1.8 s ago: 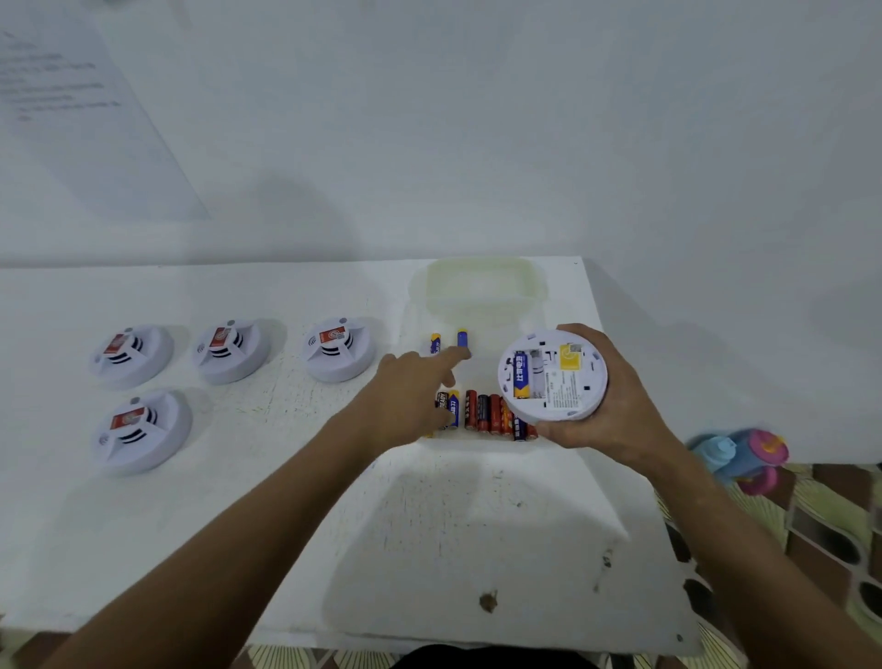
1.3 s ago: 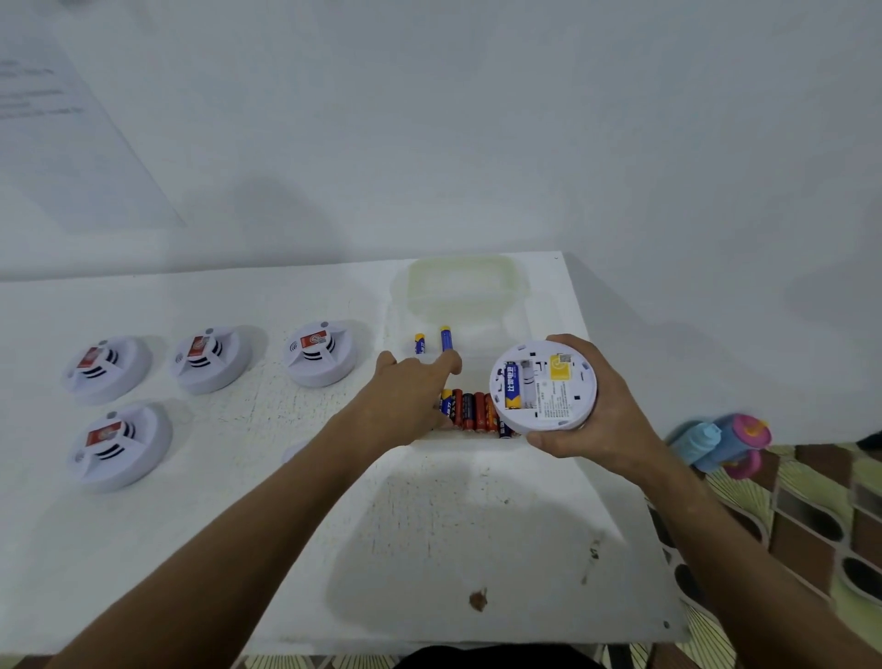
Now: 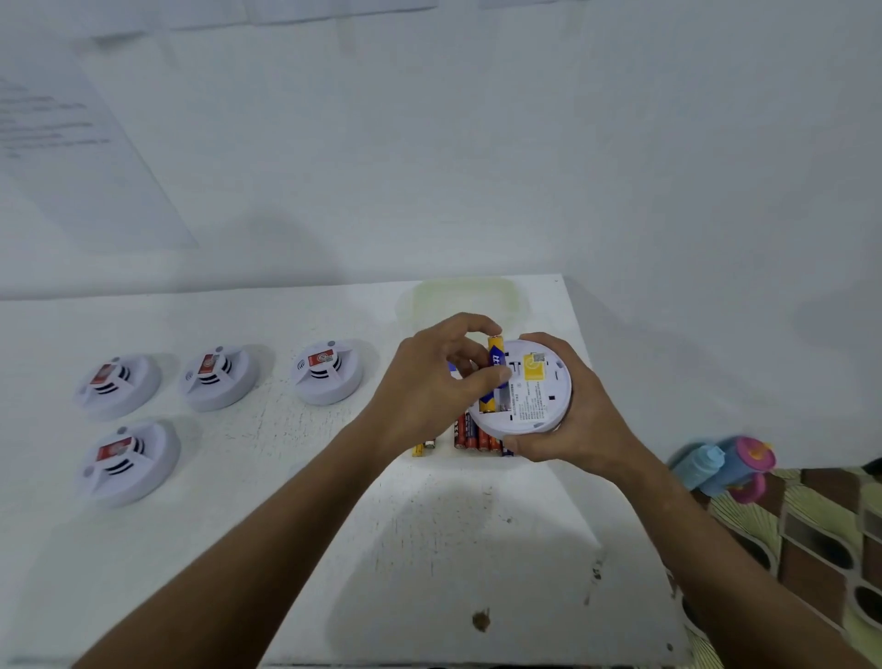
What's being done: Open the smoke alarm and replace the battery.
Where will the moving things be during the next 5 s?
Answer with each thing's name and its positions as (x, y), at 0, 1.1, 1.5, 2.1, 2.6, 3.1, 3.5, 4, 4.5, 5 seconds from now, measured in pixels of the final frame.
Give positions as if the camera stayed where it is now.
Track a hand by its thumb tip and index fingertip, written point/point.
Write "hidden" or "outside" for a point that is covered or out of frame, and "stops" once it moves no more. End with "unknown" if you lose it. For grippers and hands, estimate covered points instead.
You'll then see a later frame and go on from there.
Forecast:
white round smoke alarm: (524, 389) (451, 388) (415, 421) (386, 434) (356, 421) (353, 416) (351, 415) (351, 414) (364, 413) (326, 423)
white plastic mounting plate: (339, 482) (339, 482) (330, 475) (302, 460) (338, 419) (354, 410) (351, 409) (359, 408) hidden hidden
blue and yellow AA battery: (498, 355) (431, 391) (395, 424) (362, 434) hidden hidden hidden hidden hidden hidden
left hand: (511, 367)/(504, 334) (384, 436)/(385, 357) (330, 514)/(322, 440) (293, 501)/(272, 480) (316, 463)/(342, 392) (340, 440)/(350, 379) (310, 451)/(349, 378) (317, 463)/(342, 380) (314, 463)/(327, 355) (303, 477)/(318, 371)
right hand: (504, 437)/(516, 347) (442, 443)/(446, 349) (407, 482)/(412, 375) (364, 499)/(395, 384) (331, 476)/(358, 368) (330, 469)/(351, 367) (340, 473)/(352, 367) (336, 478)/(358, 364) (352, 478)/(362, 369) (332, 492)/(342, 368)

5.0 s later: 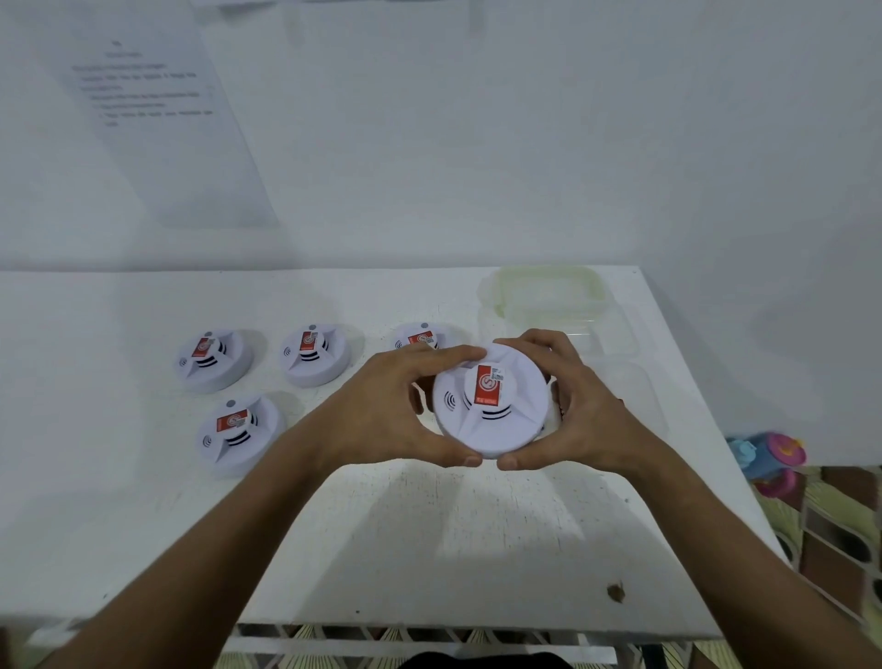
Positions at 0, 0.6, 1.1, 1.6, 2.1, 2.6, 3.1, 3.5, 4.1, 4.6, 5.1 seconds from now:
white round smoke alarm: (491, 399) (461, 405) (396, 417) (341, 434) (320, 448) (327, 430) (336, 423) (334, 425) (338, 424) stops
left hand: (481, 449)/(491, 348) (453, 457)/(461, 356) (391, 474)/(407, 365) (336, 486)/(345, 379) (316, 498)/(326, 410) (323, 477)/(333, 387) (332, 469)/(339, 383) (330, 469)/(335, 384) (336, 467)/(342, 392) (344, 460)/(340, 418) (327, 461)/(322, 401)
right hand: (496, 465)/(490, 347) (470, 470)/(465, 353) (413, 485)/(409, 360) (359, 497)/(369, 379) (337, 505)/(349, 395) (343, 481)/(360, 379) (349, 474)/(367, 378) (346, 473)/(367, 381) (354, 473)/(367, 385) (334, 478)/(366, 396) (340, 462)/(374, 378)

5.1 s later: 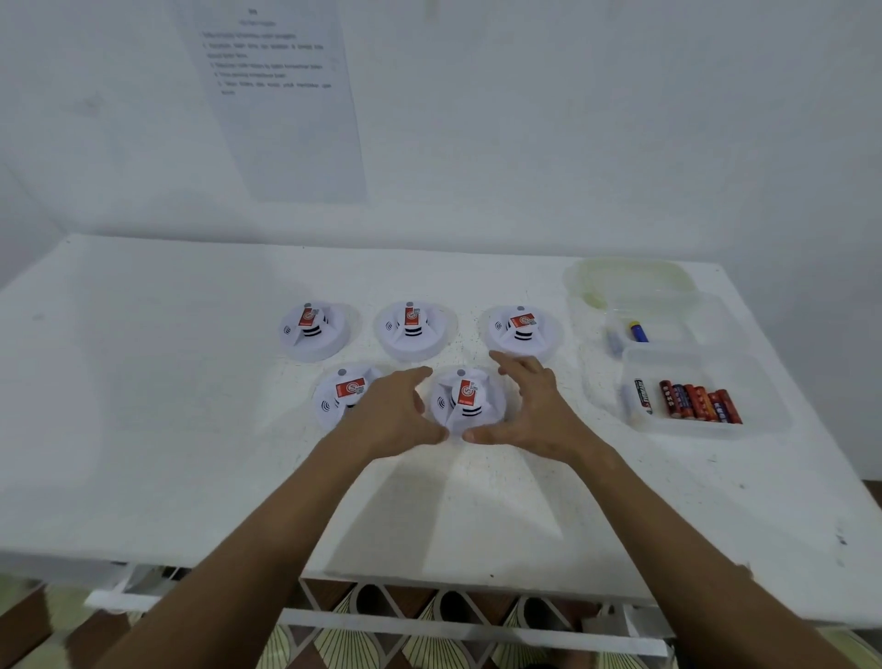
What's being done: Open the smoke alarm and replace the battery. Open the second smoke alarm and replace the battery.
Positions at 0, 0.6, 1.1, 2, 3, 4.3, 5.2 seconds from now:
white round smoke alarm: (347, 395) (349, 401) (439, 365) (791, 359) (742, 378) (765, 414) (789, 410)
white plastic mounting plate: hidden hidden hidden (778, 355) (737, 373) (624, 475) (626, 476)
green AA battery: hidden hidden hidden hidden hidden (744, 411) (761, 405)
left hand: (449, 431)/(436, 375) (339, 448)/(340, 402) (432, 406)/(430, 325) (774, 412)/(760, 309) (765, 416)/(705, 360) (627, 484)/(585, 439) (733, 426)/(730, 375)
right hand: (462, 433)/(487, 355) (356, 451)/(370, 357) (436, 418)/(435, 310) (775, 425)/(787, 314) (711, 424)/(715, 331) (756, 472)/(756, 363) (756, 461)/(786, 352)

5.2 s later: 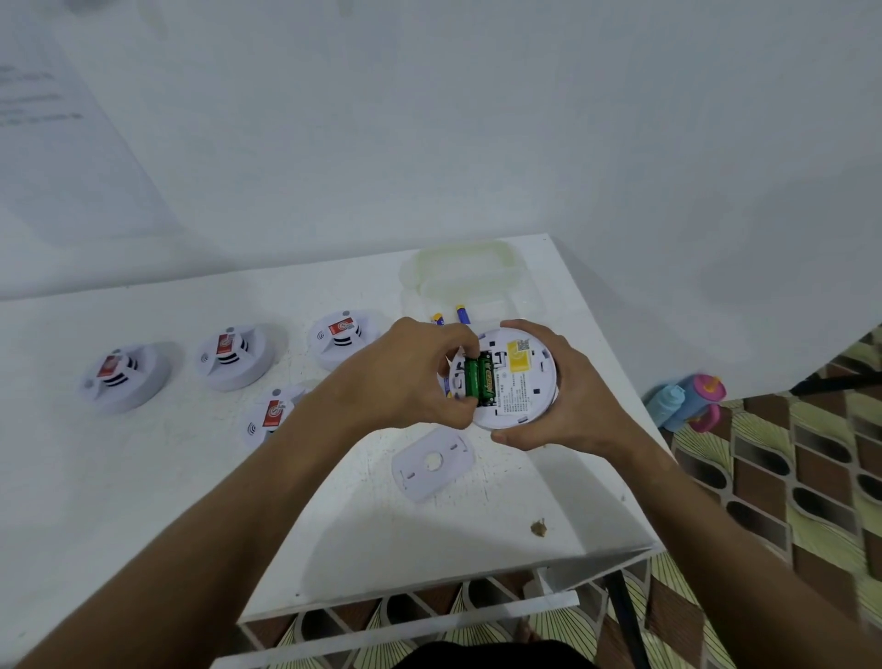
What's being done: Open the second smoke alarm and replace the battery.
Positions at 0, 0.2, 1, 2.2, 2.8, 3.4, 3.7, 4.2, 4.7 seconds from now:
white round smoke alarm: (506, 378) (502, 383) (543, 351) (564, 329) (543, 332) (533, 333) (538, 320) (556, 325) (556, 332)
green AA battery: (471, 377) (469, 383) (509, 348) hidden hidden hidden hidden (469, 313) (469, 313)
green AA battery: (487, 378) (484, 384) (526, 349) (553, 324) (534, 328) (518, 330) (522, 311) (452, 311) hidden
left hand: (477, 400)/(480, 351) (478, 412)/(481, 347) (507, 360)/(509, 337) (487, 289)/(495, 278) (530, 359)/(535, 301) (519, 363)/(512, 310) (524, 304)/(513, 291) (454, 293)/(451, 294) (469, 298)/(463, 291)
right hand: (492, 431)/(497, 324) (489, 435)/(495, 325) (527, 397)/(539, 310) (552, 373)/(561, 290) (531, 372)/(543, 289) (525, 372)/(532, 291) (517, 359)/(532, 282) (540, 364)/(552, 287) (541, 372)/(554, 294)

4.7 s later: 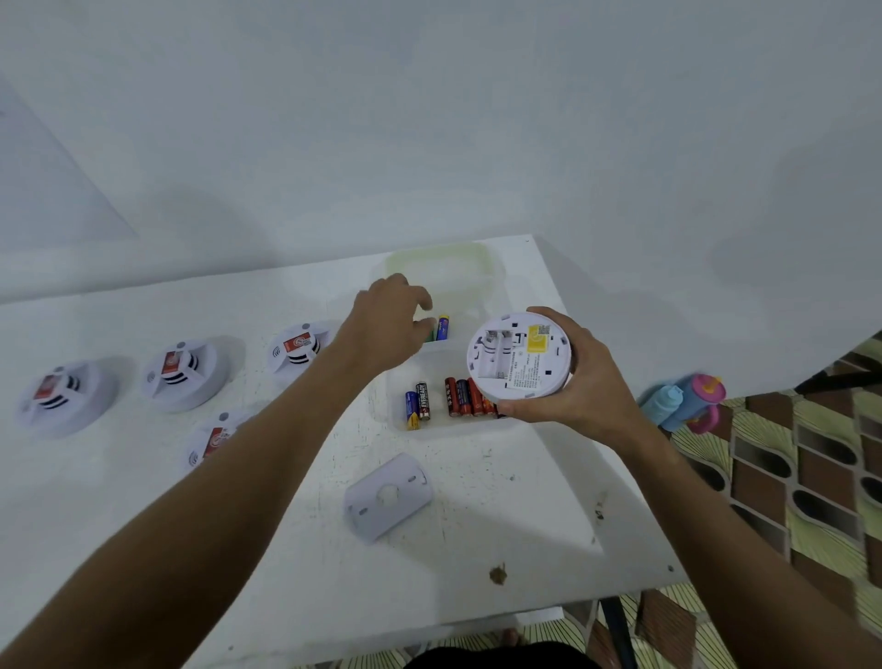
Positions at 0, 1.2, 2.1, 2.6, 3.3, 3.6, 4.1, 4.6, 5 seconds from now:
white round smoke alarm: (520, 359) (540, 382) (508, 385) (498, 392) (515, 402) (520, 398) (494, 384) (476, 392) (454, 399)
black AA battery: (423, 401) (429, 361) (474, 385) (464, 395) (484, 406) (490, 400) (460, 399) (436, 391) (418, 411)
blue and yellow AA battery: (412, 408) (412, 408) (412, 408) (412, 408) (414, 400) (415, 386) (463, 368) (454, 381) (438, 402)
left hand: (432, 314)/(428, 304) (433, 357)/(431, 350) (492, 418)/(469, 323) (468, 378)/(452, 335) (425, 417)/(407, 400) (421, 380)/(413, 368) (475, 369)/(449, 354) (477, 412)/(461, 346) (437, 456)/(440, 364)
right hand: (499, 405)/(521, 313) (526, 443)/(540, 334) (505, 443)/(503, 339) (492, 451)/(492, 341) (509, 465)/(511, 354) (512, 456)/(514, 350) (483, 444)/(489, 333) (465, 451)/(469, 341) (451, 455)/(448, 349)

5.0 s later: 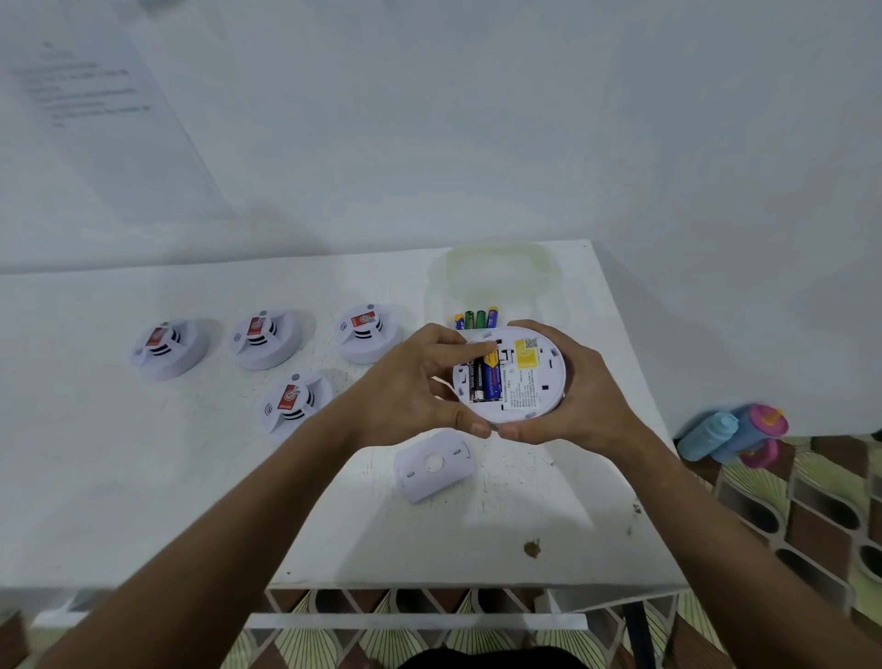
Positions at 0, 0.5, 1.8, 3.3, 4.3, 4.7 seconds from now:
white round smoke alarm: (509, 374) (522, 401) (337, 435) (192, 431) (174, 440) (151, 438)
white plastic mounting plate: (434, 463) (434, 463) (302, 442) (181, 428) hidden hidden
black AA battery: (477, 378) (489, 400) hidden hidden hidden hidden
blue and yellow AA battery: (493, 375) (504, 401) hidden hidden hidden hidden
left hand: (489, 423)/(497, 342) (446, 441)/(430, 357) (300, 491)/(306, 415) (164, 485)/(175, 397) (142, 507)/(157, 392) (117, 504)/(140, 389)
right hand: (502, 422)/(507, 329) (511, 461)/(523, 355) (319, 503)/(345, 370) (176, 495)/(195, 380) (187, 502)/(198, 383) (166, 500)/(177, 381)

